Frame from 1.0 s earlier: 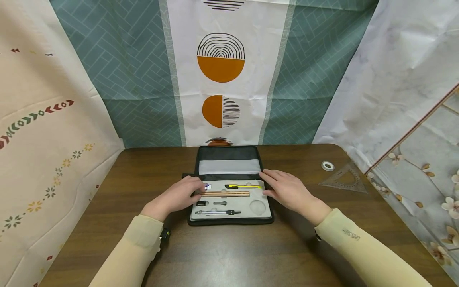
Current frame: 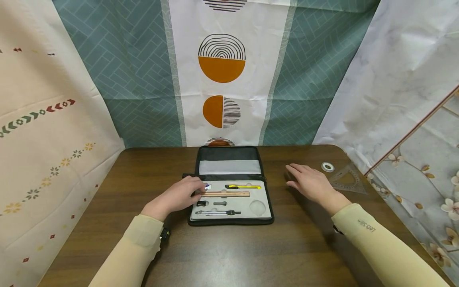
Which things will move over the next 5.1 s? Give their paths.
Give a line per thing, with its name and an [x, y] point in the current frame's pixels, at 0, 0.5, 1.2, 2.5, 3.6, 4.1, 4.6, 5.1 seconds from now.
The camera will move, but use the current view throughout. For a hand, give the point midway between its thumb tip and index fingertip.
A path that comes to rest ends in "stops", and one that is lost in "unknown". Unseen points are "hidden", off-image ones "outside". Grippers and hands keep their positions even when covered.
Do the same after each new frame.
right hand: [286, 176] [294, 171] [307, 164] [313, 163] [319, 166] stops

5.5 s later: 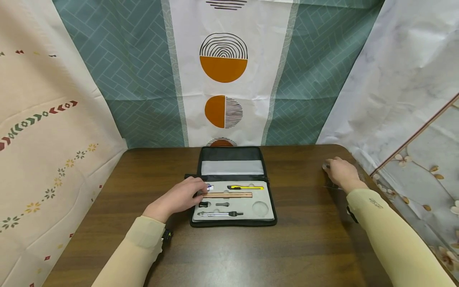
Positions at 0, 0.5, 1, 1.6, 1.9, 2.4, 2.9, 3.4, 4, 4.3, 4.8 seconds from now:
small white tape roll: [326, 167] [321, 166] [308, 169] [294, 175] [289, 180] [281, 188] [273, 197] [266, 205] [259, 208] stops
right hand: [325, 165] [318, 164] [305, 168] [291, 175] [286, 181] [278, 190] [270, 199] [264, 204] [258, 208] [255, 211] [256, 212]

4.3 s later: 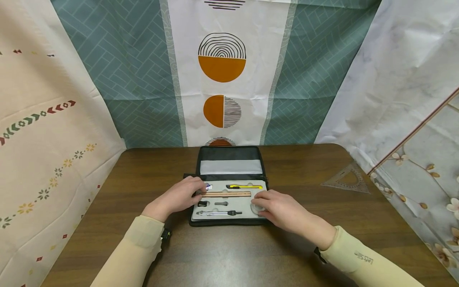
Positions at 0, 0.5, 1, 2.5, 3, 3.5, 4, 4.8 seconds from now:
right hand: [254, 210] [255, 211] [254, 211] [254, 213] [262, 208] [276, 198] [291, 191] [313, 185]

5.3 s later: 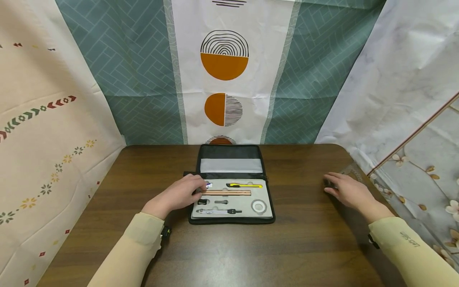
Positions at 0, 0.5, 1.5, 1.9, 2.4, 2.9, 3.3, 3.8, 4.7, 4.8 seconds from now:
clear plastic set square: [351, 173] [351, 173] [348, 177] [347, 177] [344, 177] [341, 179] [338, 181] [340, 181] [330, 184] [327, 184]
right hand: [323, 183] [331, 184] [345, 187] [345, 189] [345, 190] [343, 191] [343, 194] [344, 197] [335, 194] [334, 194]

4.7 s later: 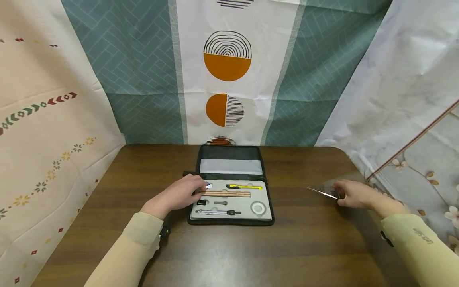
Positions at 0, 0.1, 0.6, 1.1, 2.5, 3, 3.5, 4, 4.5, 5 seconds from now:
clear plastic set square: [333, 188] [330, 188] [324, 181] [328, 180] [333, 177] [318, 175] [306, 169] [298, 163] [290, 161] [283, 157]
left hand: [201, 195] [200, 196] [201, 195] [200, 195] [201, 195] [203, 194] [199, 180] [199, 166] [193, 159] [195, 158]
right hand: [335, 197] [333, 197] [328, 190] [331, 185] [338, 180] [330, 171] [317, 167] [307, 162] [298, 160] [292, 158]

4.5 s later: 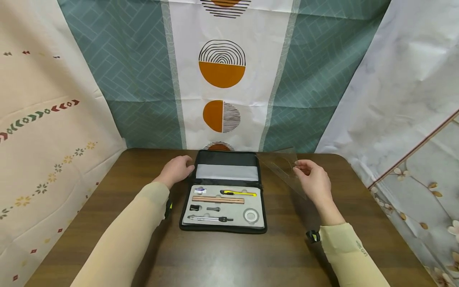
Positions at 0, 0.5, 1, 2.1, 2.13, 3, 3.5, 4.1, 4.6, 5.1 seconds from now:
clear plastic set square: [285, 167] [277, 163] [274, 163] [270, 164] [270, 164] [267, 164] [262, 164] [249, 157] [231, 153] [226, 148]
right hand: [293, 166] [287, 165] [285, 165] [282, 167] [282, 167] [279, 166] [277, 168] [266, 159] [250, 156] [242, 150]

